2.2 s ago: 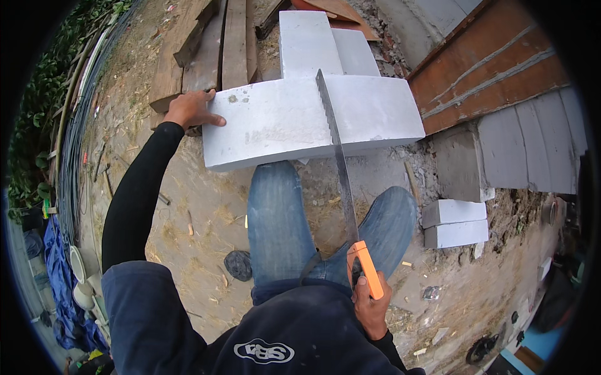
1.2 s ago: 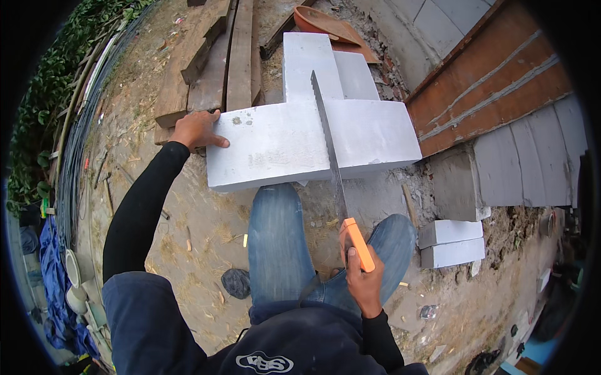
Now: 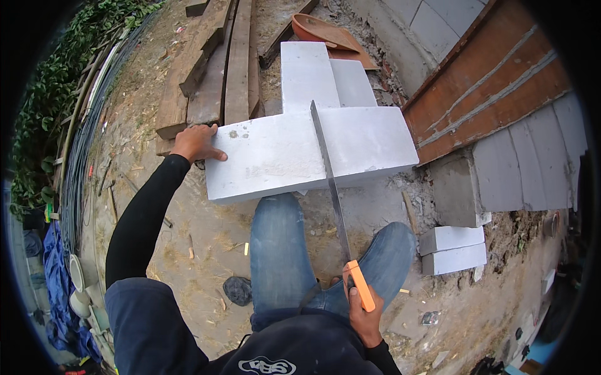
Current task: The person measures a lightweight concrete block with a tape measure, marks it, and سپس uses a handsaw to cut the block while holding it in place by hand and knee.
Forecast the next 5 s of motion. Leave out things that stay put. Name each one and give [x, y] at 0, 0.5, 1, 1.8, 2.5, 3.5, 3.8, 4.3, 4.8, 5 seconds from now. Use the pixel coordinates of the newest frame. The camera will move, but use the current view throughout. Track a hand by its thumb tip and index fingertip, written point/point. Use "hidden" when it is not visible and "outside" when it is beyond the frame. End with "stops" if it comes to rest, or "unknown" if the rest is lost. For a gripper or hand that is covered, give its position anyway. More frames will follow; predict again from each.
handsaw with orange handle: [338, 211] [331, 179] [331, 192] [333, 186] [342, 214] [338, 175] [343, 206] [332, 178] [334, 188] [346, 226]
right hand: [351, 285]/[354, 292] [347, 252]/[352, 265] [347, 264]/[352, 276] [348, 257]/[349, 265] [360, 288]/[361, 295] [358, 243]/[358, 256] [362, 274]/[361, 279] [352, 257]/[354, 266] [353, 262]/[355, 272] [364, 295]/[361, 294]

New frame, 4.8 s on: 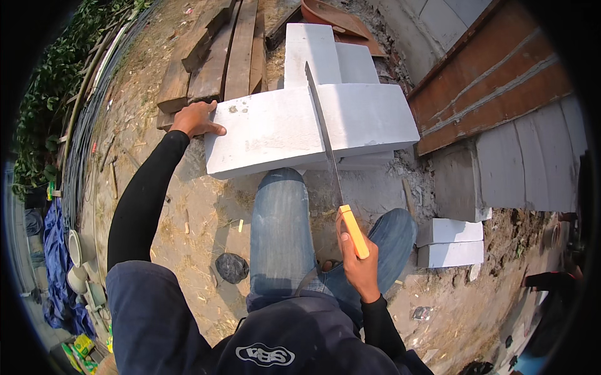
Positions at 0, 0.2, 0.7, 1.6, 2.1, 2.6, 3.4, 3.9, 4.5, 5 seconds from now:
handsaw with orange handle: [332, 166] [342, 206] [340, 179] [338, 165] [331, 149] [336, 166] [332, 149] [336, 172] [348, 195] [339, 156]
right hand: [346, 245]/[348, 255] [354, 281]/[351, 279] [351, 250]/[352, 257] [349, 241]/[350, 251] [347, 227]/[349, 239] [348, 244]/[349, 253] [348, 224]/[352, 239] [351, 249]/[351, 258] [360, 268]/[359, 274] [355, 228]/[358, 243]

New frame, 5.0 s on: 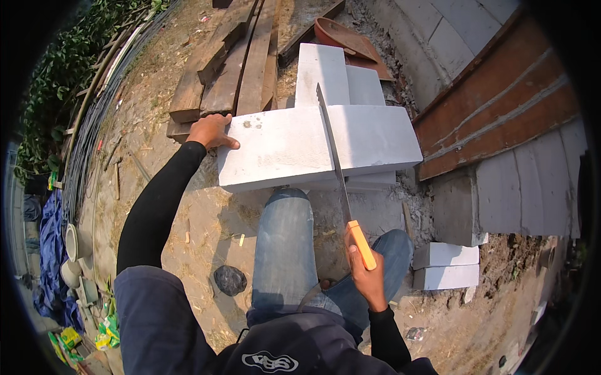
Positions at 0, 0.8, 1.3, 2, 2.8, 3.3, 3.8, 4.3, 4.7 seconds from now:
handsaw with orange handle: [339, 181] [345, 213] [337, 170] [349, 224] [341, 203] [345, 213] [345, 210] [341, 181] [341, 192]
right hand: [352, 249]/[354, 263] [354, 278]/[353, 283] [350, 248]/[351, 263] [356, 289]/[357, 299] [352, 272]/[355, 284] [352, 281]/[354, 293] [353, 277]/[356, 289] [351, 252]/[353, 266] [350, 257]/[353, 269]

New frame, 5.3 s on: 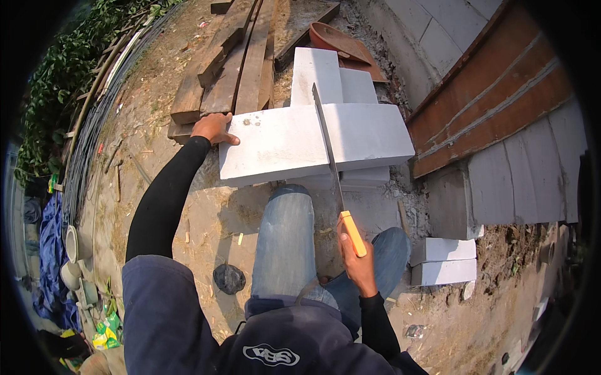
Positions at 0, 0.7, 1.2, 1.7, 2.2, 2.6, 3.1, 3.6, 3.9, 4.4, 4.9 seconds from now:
handsaw with orange handle: [335, 175] [339, 186] [336, 167] [345, 174] [422, 294] [371, 284] [359, 320] stops
long white concrete block: [318, 142] [319, 141] [321, 141] [322, 143] [305, 129] [320, 135] stops
yellow and black tape measure: hidden hidden hidden hidden hidden hidden hidden [451, 258] [454, 243] stops
left hand: [235, 145]/[228, 115] [236, 144]/[229, 115] [236, 143]/[229, 112] [234, 144]/[227, 113] [228, 135]/[219, 108] [252, 135]/[243, 103] [408, 281]/[413, 255] [294, 186]/[292, 172] [191, 155]/[189, 148] [200, 150]/[204, 156] [220, 157]/[230, 157]
right hand: [343, 244]/[347, 259] [348, 248]/[352, 263] [345, 236]/[348, 252] [344, 233]/[345, 244] [403, 325]/[394, 330] [346, 318]/[346, 323] [390, 293]/[400, 281] [444, 254]/[453, 257] [443, 251]/[453, 242] [427, 206]/[441, 204] [395, 150]/[410, 157]

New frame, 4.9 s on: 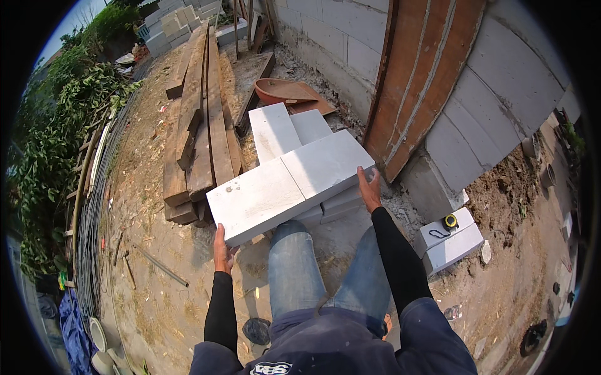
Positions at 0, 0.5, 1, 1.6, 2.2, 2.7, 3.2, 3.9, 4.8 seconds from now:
yellow and black tape measure: [450, 221] [450, 221] [450, 221] [450, 221] [450, 221] [450, 221] [450, 221] [450, 221] [438, 231]
left hand: [218, 225]/[227, 224] [225, 219]/[233, 217] [196, 199]/[214, 206] [215, 208]/[199, 189] [202, 199]/[208, 198] [208, 195]/[214, 195] [222, 205]/[220, 214] [211, 207]/[212, 212] [221, 199]/[212, 203]
right hand: [360, 168]/[377, 168] [365, 165]/[378, 160] [372, 155]/[389, 152] [382, 148]/[385, 152] [375, 142]/[383, 151] [378, 149]/[381, 148] [369, 153]/[379, 159] [407, 194]/[407, 191] [433, 230]/[439, 230]

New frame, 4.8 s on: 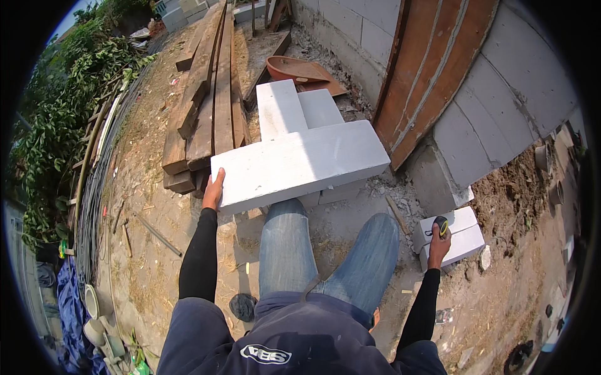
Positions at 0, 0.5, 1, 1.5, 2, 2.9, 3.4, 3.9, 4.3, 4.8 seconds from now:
handsaw with orange handle: [377, 316] [377, 316] [377, 316] [377, 316] [375, 294] [381, 281] [413, 276] [433, 211] [424, 194] [328, 167]
yellow and black tape measure: [440, 226] [298, 250] [313, 258] [227, 215] [191, 185] hidden hidden [194, 183] [215, 166] [216, 165]
left hand: [222, 170]/[214, 174] [292, 217]/[290, 209] [326, 254]/[321, 235] [243, 214]/[238, 212] [200, 174]/[195, 181] [208, 166]/[205, 165] [201, 167]/[196, 169] [207, 171]/[204, 171] [228, 161]/[224, 161] [229, 160]/[222, 159]
right hand: [436, 224]/[443, 225] [305, 261]/[303, 233] [320, 258]/[320, 252] [446, 208]/[443, 204] [359, 331]/[376, 320] [361, 323]/[367, 319] [393, 309]/[397, 310] [433, 297]/[425, 295] [421, 277]/[415, 278] [370, 229]/[372, 229]

